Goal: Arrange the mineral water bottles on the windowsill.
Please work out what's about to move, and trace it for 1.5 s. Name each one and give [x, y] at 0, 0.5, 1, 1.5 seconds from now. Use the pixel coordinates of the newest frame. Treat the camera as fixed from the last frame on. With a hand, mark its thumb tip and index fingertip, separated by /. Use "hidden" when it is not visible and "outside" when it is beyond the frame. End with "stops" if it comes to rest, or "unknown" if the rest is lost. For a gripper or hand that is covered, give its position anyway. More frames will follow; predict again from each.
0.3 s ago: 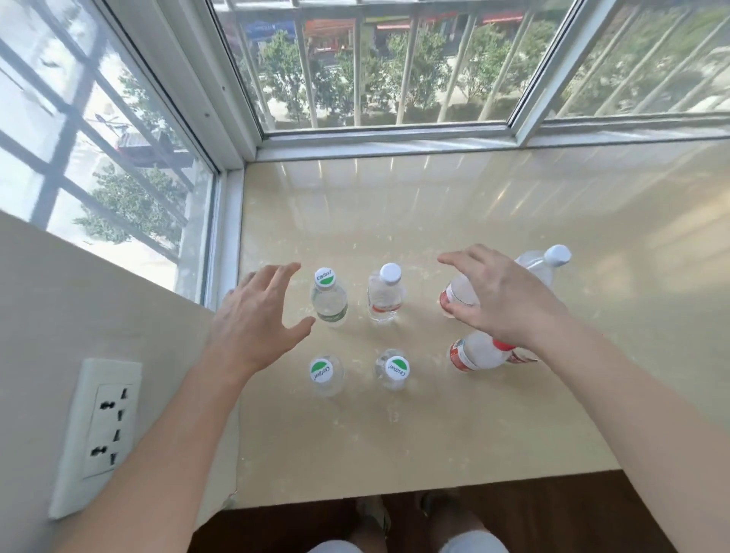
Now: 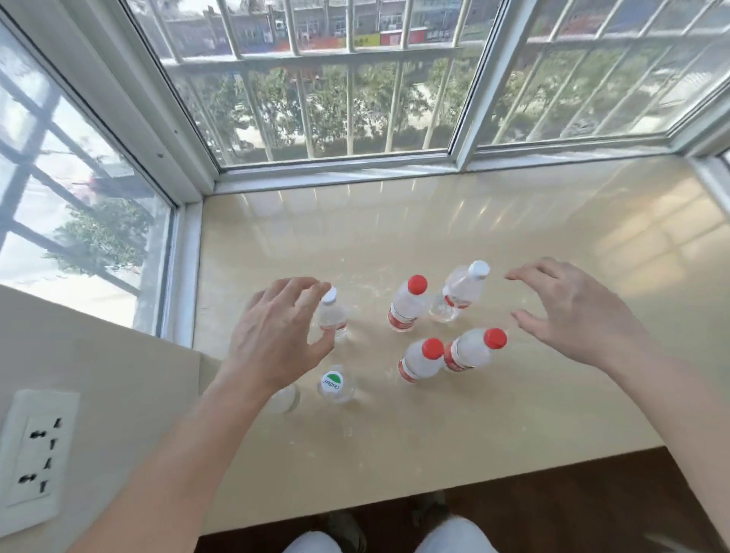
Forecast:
left hand: [329, 330]/[323, 290] [418, 319]/[405, 289] [434, 307]/[410, 281] [432, 311]/[416, 287]
right hand: [515, 315]/[511, 281] [513, 307]/[505, 280] [469, 303]/[468, 270] [476, 306]/[465, 284]

